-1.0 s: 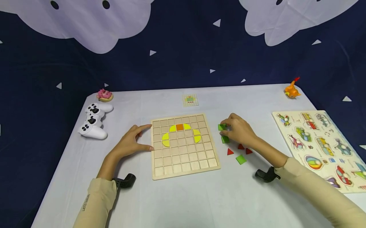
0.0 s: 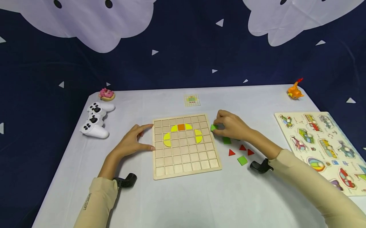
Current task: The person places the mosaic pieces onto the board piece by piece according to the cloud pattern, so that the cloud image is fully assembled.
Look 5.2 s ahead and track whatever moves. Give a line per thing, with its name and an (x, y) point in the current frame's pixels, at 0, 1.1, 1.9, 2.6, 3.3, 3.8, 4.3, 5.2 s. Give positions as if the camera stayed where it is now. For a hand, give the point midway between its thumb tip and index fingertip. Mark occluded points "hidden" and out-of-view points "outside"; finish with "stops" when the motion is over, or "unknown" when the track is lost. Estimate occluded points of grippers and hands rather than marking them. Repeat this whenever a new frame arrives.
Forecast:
green square tile: (213, 128) (176, 134) (176, 138) (173, 135) stops
green square tile: (228, 123) (228, 123) (228, 123) (228, 123) (228, 124) (228, 124) (228, 124) (197, 131)
right hand: (214, 130) (176, 135) (178, 138) (176, 136) (215, 124) (231, 124) (231, 126) (200, 132)

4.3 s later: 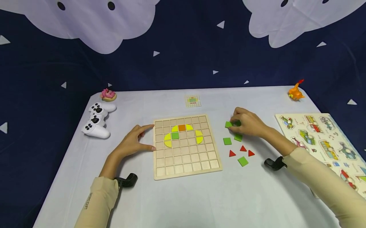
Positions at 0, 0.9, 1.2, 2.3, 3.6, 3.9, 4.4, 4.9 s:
green square tile: (229, 125) (198, 132) (191, 133) (183, 134) stops
green square tile: (238, 124) (238, 124) (238, 124) (238, 124) (241, 124) (242, 126) (236, 125) (222, 126)
right hand: (231, 127) (200, 133) (193, 135) (190, 130) (243, 126) (245, 127) (239, 128) (224, 128)

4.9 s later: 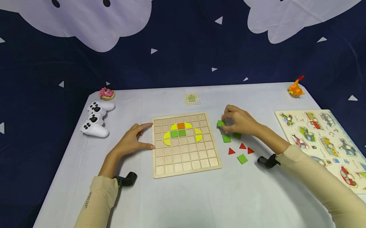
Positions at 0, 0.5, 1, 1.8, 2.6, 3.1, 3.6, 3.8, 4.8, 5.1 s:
green square tile: (221, 124) (204, 127) (190, 131) stops
green square tile: (226, 139) (226, 139) (226, 139) (226, 139) (226, 139) (226, 137) (220, 137) (212, 137) (179, 141) (175, 141)
right hand: (224, 126) (206, 129) (193, 133) (191, 134) (215, 133) (228, 140) (221, 139) (213, 138) (179, 143) (177, 142)

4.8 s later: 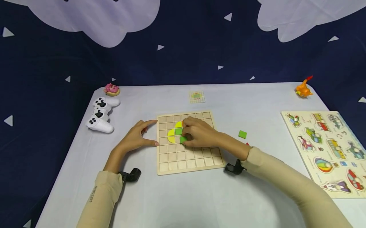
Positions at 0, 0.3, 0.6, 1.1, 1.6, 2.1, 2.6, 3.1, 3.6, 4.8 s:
green square tile: (242, 134) (242, 134) (242, 134) (242, 134) (242, 134) (242, 134) (242, 133) (231, 133) (208, 133) (186, 137)
right hand: (184, 141) (181, 140) (180, 140) (189, 134) (227, 133) (241, 134) (244, 136) (233, 135) (210, 135) (187, 139)

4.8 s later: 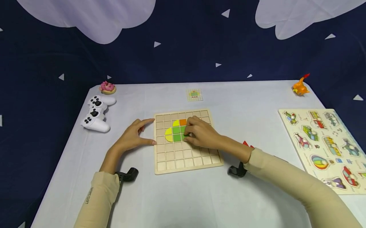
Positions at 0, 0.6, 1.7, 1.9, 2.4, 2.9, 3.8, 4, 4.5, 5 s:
green square tile: (245, 157) (245, 157) (243, 154) (241, 152) (229, 144) (209, 138) (193, 135) stops
right hand: (185, 138) (213, 137) (245, 155) (242, 154) (232, 146) (210, 139) (195, 137) (194, 137) (212, 142) (232, 149)

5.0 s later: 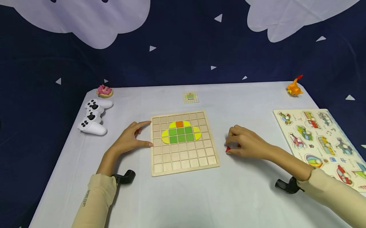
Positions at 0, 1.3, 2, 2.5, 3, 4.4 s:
red triangle tile: (228, 149) (228, 149) (206, 148) (183, 145) (175, 147) (174, 149)
right hand: (228, 149) (229, 150) (206, 149) (184, 146) (175, 148) (217, 142)

